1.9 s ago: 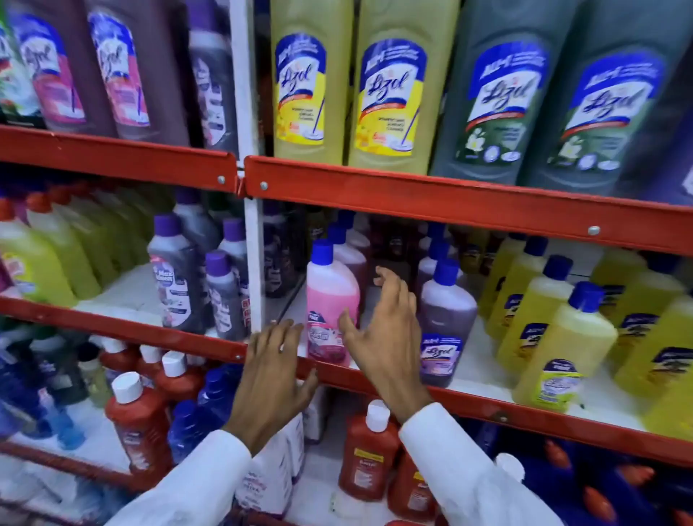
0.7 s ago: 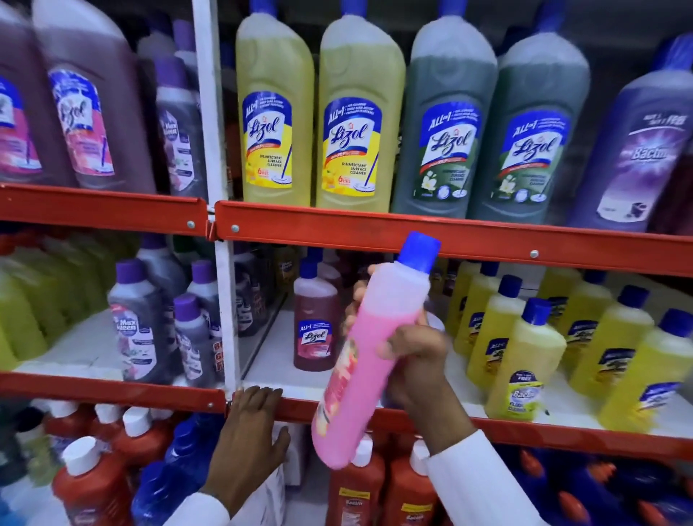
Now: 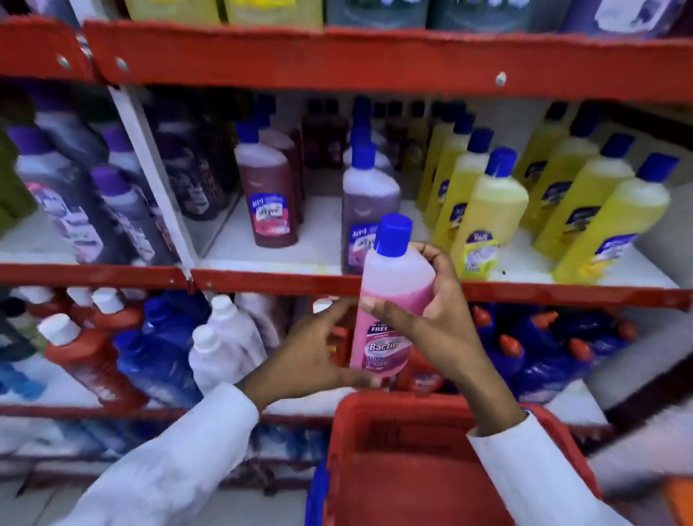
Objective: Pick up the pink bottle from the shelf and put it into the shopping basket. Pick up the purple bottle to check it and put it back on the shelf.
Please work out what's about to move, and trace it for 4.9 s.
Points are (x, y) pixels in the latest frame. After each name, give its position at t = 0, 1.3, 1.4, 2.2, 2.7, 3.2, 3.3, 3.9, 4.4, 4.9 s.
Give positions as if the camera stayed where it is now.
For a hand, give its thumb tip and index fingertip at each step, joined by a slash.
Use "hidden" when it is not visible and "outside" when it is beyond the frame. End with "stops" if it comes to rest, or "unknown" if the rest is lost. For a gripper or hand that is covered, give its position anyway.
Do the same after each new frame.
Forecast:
pink floor cleaner bottle: (392, 304) (401, 452) stops
purple Lizol bottle: (368, 212) (368, 212) (368, 212) (377, 209) (439, 212) (434, 201) (429, 198) (370, 211) (368, 213) (362, 216)
left hand: (382, 378)/(376, 303) (375, 395)/(386, 375) (369, 350)/(378, 332) (333, 288)/(329, 276) (330, 292)/(332, 284) (332, 285)/(333, 281) (332, 286)/(332, 280) (329, 284)/(332, 275) (333, 287)/(331, 270) (423, 289)/(423, 268)
right hand: (363, 304)/(403, 247) (417, 390)/(403, 372) (414, 348)/(404, 333) (348, 204)/(398, 194) (486, 195)/(409, 130) (394, 210)/(447, 157) (389, 204)/(450, 159) (338, 203)/(392, 187) (344, 221)/(395, 192) (460, 241)/(521, 227)

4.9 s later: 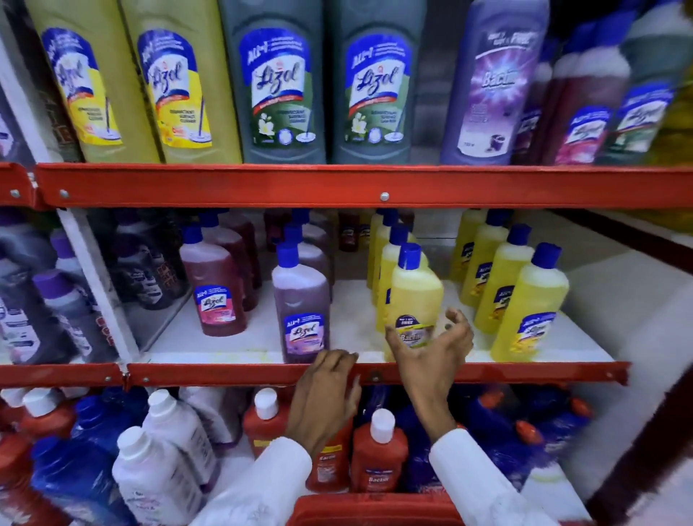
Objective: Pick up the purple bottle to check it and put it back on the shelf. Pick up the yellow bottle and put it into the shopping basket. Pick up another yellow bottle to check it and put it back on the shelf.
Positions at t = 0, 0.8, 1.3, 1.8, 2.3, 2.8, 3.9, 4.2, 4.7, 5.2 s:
yellow Bactin bottle: (413, 304) (488, 313) (465, 305) (444, 408) outside outside hidden hidden hidden hidden
yellow Lizol bottle: (531, 306) (531, 306) (531, 306) (531, 306) (531, 306) (531, 306) (559, 299) (613, 308) (599, 291) (539, 304)
left hand: (357, 379)/(357, 357) (356, 389)/(360, 363) (357, 391)/(359, 359) (460, 474)/(444, 426) outside outside (457, 403)/(456, 360) (454, 403)/(457, 360) stops
right hand: (388, 329)/(443, 313) (502, 309)/(434, 271) (423, 296)/(473, 279) (432, 424)/(457, 383) outside outside (532, 310)/(566, 286) (642, 306)/(567, 282) (577, 288)/(629, 268) (510, 303)/(566, 284)

